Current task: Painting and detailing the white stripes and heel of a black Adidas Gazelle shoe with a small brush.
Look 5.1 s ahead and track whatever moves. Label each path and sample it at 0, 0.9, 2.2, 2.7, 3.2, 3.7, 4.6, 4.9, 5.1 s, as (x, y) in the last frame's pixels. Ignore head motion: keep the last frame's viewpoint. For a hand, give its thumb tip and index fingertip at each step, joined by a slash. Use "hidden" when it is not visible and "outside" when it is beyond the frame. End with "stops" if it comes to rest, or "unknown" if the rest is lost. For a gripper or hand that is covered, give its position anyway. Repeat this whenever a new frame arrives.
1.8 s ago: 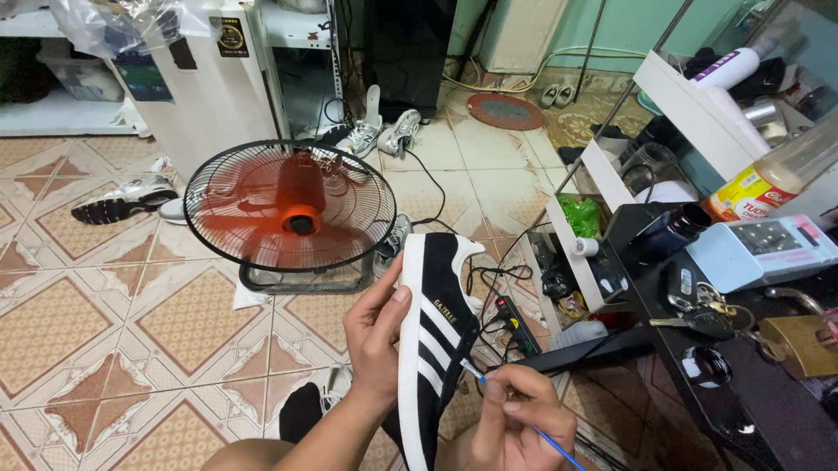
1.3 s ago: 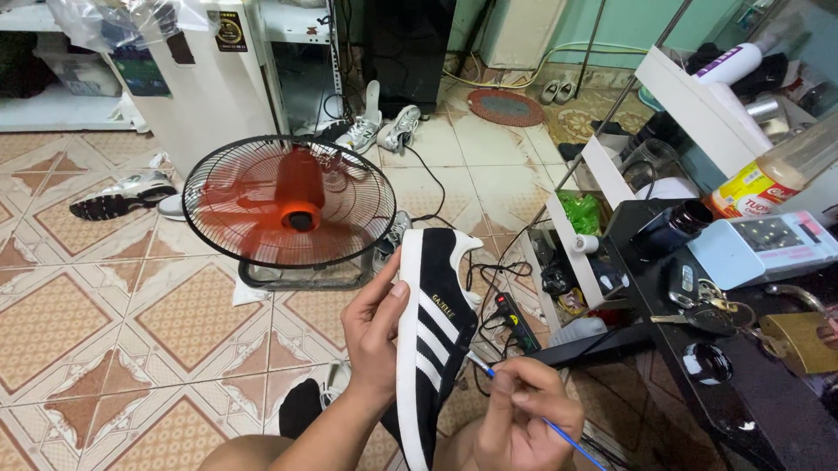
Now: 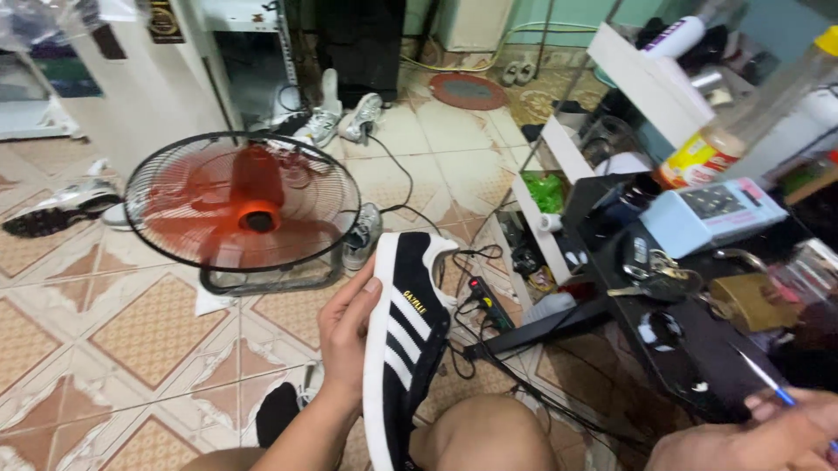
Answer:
black Adidas Gazelle shoe: (403, 343) (408, 340) (403, 324) (403, 323) (402, 321) (402, 321) (398, 312) stops
small blue paintbrush: (790, 399) (749, 382) (500, 370) (505, 375) (505, 373) (504, 372) (502, 375) stops
left hand: (375, 282)/(385, 252) (386, 284)/(389, 251) (394, 287)/(380, 240) (393, 289)/(378, 240) (393, 289)/(378, 240) (393, 291)/(378, 240) (385, 285)/(362, 235) stops
right hand: (816, 400)/(773, 404) (755, 373)/(722, 387) (462, 349)/(491, 357) (463, 352)/(492, 361) (465, 352)/(493, 360) (464, 353)/(494, 359) (461, 351)/(494, 359) stops

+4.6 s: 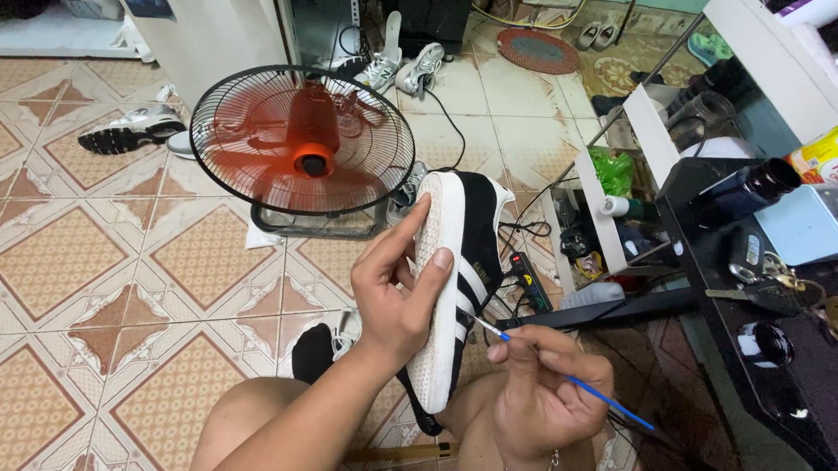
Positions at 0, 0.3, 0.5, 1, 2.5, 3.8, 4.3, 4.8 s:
small blue paintbrush: (560, 370) (560, 373) (560, 375) (595, 391) hidden (561, 381) stops
left hand: (444, 256)/(424, 199) (445, 256)/(424, 199) (444, 258)/(424, 200) (432, 253)/(416, 203) (430, 245)/(433, 209) (437, 249)/(412, 198) stops
right hand: (516, 338)/(552, 352) (511, 340)/(550, 353) (509, 339)/(547, 355) (549, 342)/(581, 366) unknown

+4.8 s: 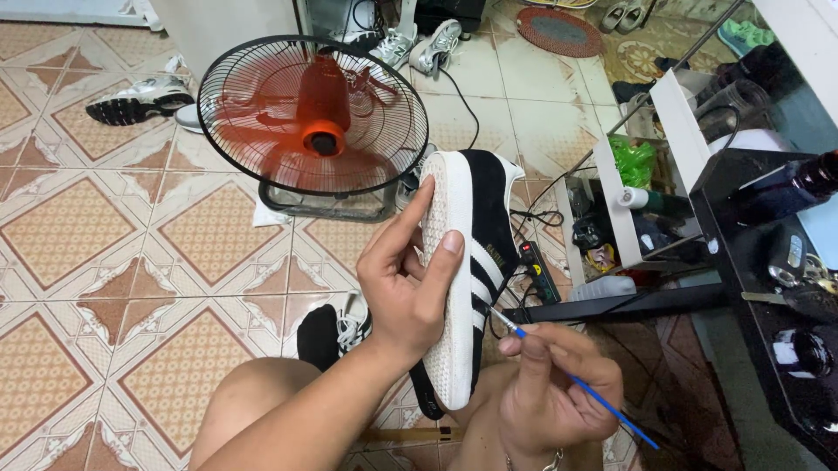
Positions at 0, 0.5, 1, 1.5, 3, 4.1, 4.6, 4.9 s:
black Adidas Gazelle shoe: (467, 273) (466, 274) (467, 273) (466, 273) (468, 275) (456, 306) (465, 304) (479, 302)
small blue paintbrush: (574, 378) (574, 378) (574, 378) (577, 378) (663, 395) outside (807, 412) (623, 400)
left hand: (455, 239)/(428, 181) (454, 238)/(427, 182) (450, 236)/(425, 179) (447, 234)/(421, 177) (441, 234)/(424, 180) (439, 225)/(480, 229) (445, 233)/(462, 203) (457, 234)/(468, 196)
right hand: (531, 331)/(556, 347) (530, 333)/(554, 346) (529, 331)/(554, 345) (533, 331)/(557, 347) (646, 353)/(660, 371) outside (735, 434)/(731, 440) (587, 358)/(606, 379)

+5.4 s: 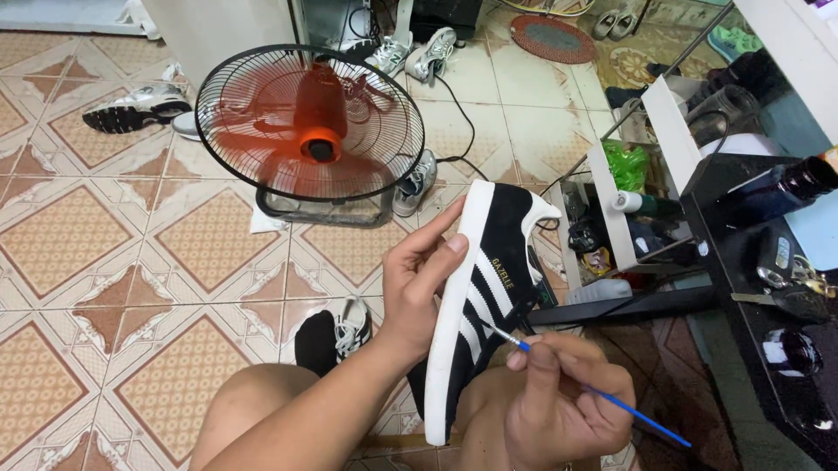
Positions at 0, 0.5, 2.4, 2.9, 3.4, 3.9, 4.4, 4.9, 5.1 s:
black Adidas Gazelle shoe: (481, 304) (481, 303) (448, 322) (453, 324) (463, 316) stops
small blue paintbrush: (584, 383) (582, 383) outside outside (730, 388) (576, 385) stops
left hand: (463, 242)/(467, 201) (462, 242)/(467, 200) (452, 241)/(491, 242) (458, 244)/(495, 254) (453, 242)/(483, 216) (453, 240)/(476, 212) stops
right hand: (538, 343)/(564, 352) (539, 341)/(561, 354) outside outside unknown

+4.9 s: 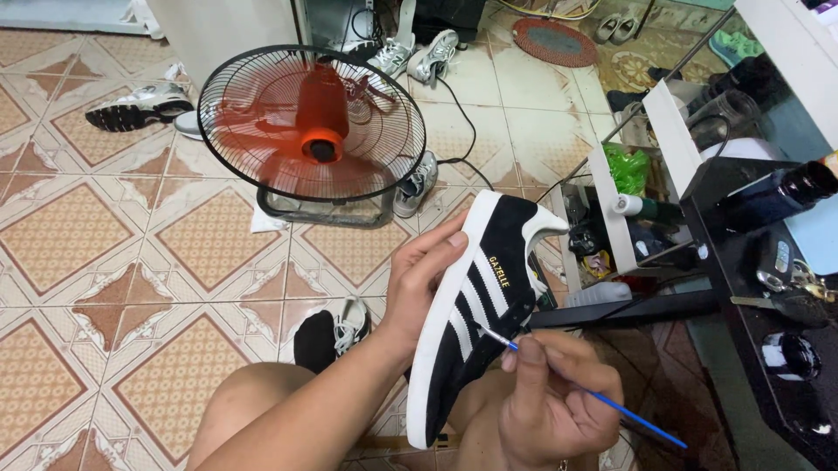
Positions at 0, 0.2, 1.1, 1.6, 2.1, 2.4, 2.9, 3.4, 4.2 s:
black Adidas Gazelle shoe: (471, 310) (472, 311) (455, 325) (451, 328) (464, 317) (465, 308) stops
small blue paintbrush: (581, 387) (584, 389) outside outside (721, 433) (589, 400) (574, 396) stops
left hand: (458, 241)/(480, 213) (459, 241)/(481, 212) (457, 241)/(489, 237) (467, 248)/(504, 267) (454, 244)/(491, 234) (449, 235)/(483, 216) (451, 235)/(486, 212) (452, 235)/(487, 218) (451, 235)/(484, 204)
right hand: (525, 340)/(553, 352) (528, 341)/(554, 354) outside outside (690, 441)/(714, 434) (559, 364)/(578, 379) (525, 343)/(549, 361) (518, 340)/(543, 357) (518, 346)/(547, 364)

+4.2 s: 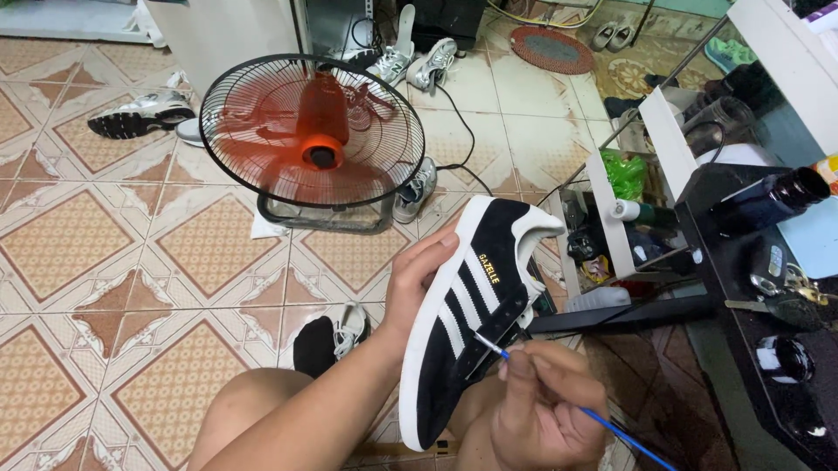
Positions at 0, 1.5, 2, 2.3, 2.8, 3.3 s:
black Adidas Gazelle shoe: (466, 314) (449, 311) (450, 307) (455, 305) (462, 302) (461, 300)
left hand: (450, 239)/(482, 210) (437, 232)/(479, 237) (437, 226)/(482, 230) stops

